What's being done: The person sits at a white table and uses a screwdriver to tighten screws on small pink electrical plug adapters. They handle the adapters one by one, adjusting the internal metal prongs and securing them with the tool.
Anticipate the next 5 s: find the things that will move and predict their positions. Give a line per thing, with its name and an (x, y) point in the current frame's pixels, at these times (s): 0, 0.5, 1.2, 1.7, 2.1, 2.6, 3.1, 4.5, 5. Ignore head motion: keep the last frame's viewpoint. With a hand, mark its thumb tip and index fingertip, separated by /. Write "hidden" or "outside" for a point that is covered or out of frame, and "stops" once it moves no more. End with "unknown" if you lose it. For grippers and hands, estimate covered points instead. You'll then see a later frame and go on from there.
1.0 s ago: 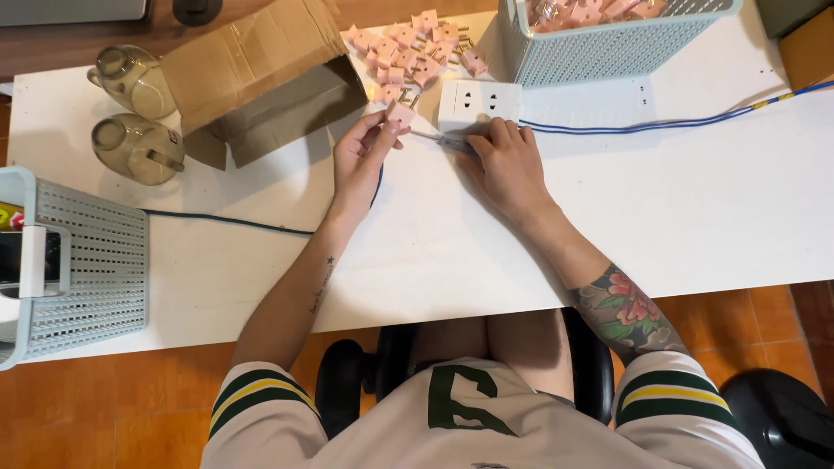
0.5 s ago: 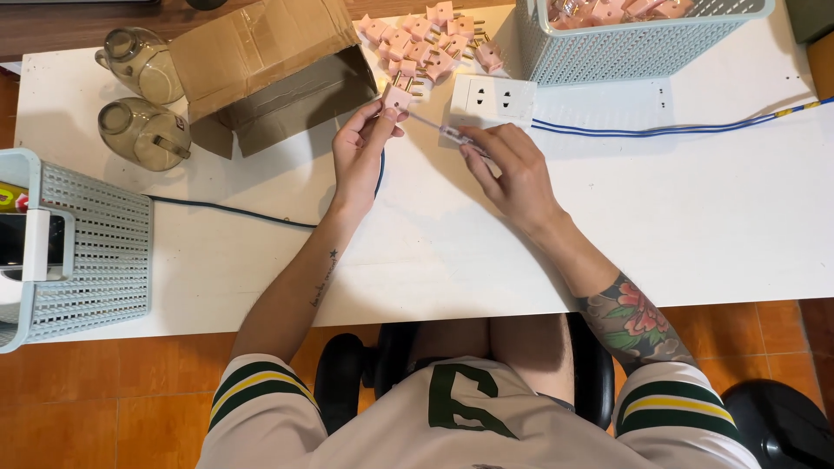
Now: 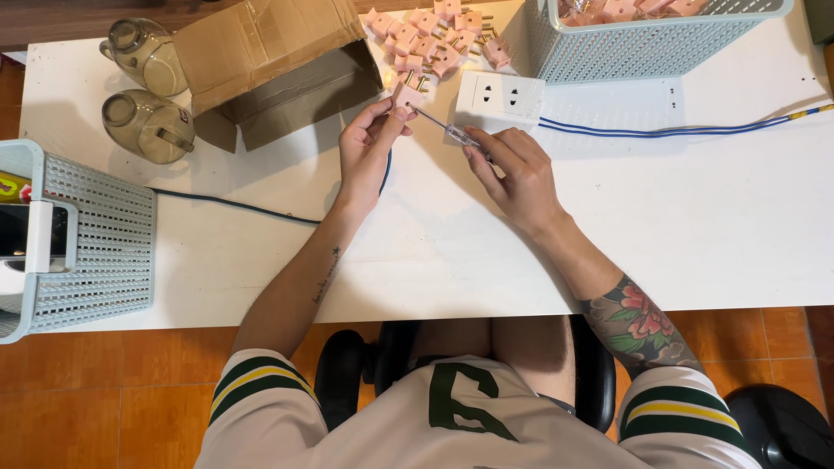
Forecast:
pink plug with black cord: (408, 98) (407, 96) (420, 109) (426, 114) (425, 112) (426, 110) (424, 110) (427, 121) (450, 137)
clear-handled screwdriver: (455, 132) (455, 132) (457, 135) (468, 138) (468, 138) (463, 137) (463, 137) (463, 154) (485, 150)
left hand: (402, 111)/(402, 99) (402, 113)/(403, 102) (423, 128)/(414, 114) (423, 133)/(416, 124) (420, 130)/(414, 123) (420, 131)/(415, 119) (421, 129)/(415, 120) (423, 134)/(418, 131) (435, 146)/(442, 137)
right hand: (468, 148)/(470, 135) (474, 144)/(468, 131) (460, 145)/(473, 132) (464, 142)/(472, 139) (460, 144)/(468, 141) (466, 137)/(459, 137) (463, 142)/(459, 143) (463, 154)/(452, 172) (474, 151)/(469, 139)

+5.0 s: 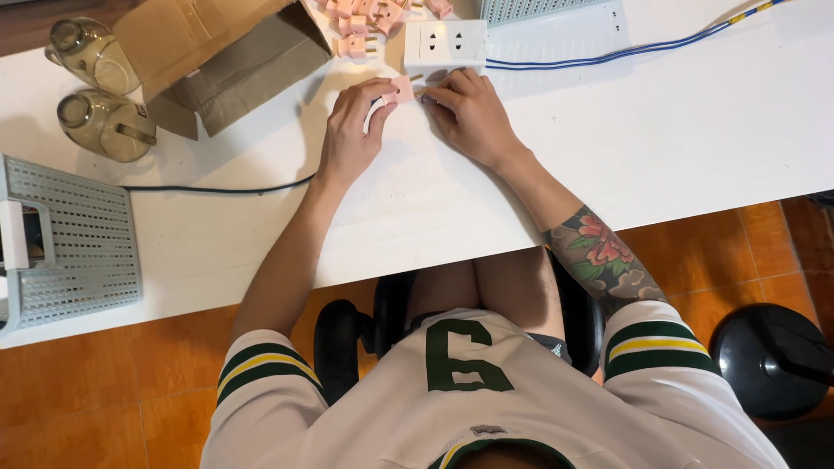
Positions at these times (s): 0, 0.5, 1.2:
pink plug with black cord: (399, 90) (370, 78) (402, 138)
white socket box with blue wire: (446, 44) (436, 44) (425, 156)
left hand: (386, 102)/(391, 90) (345, 89)/(367, 78) (384, 141)/(397, 160)
right hand: (429, 104)/(421, 93) (430, 76)/(435, 11) (404, 183)/(412, 128)

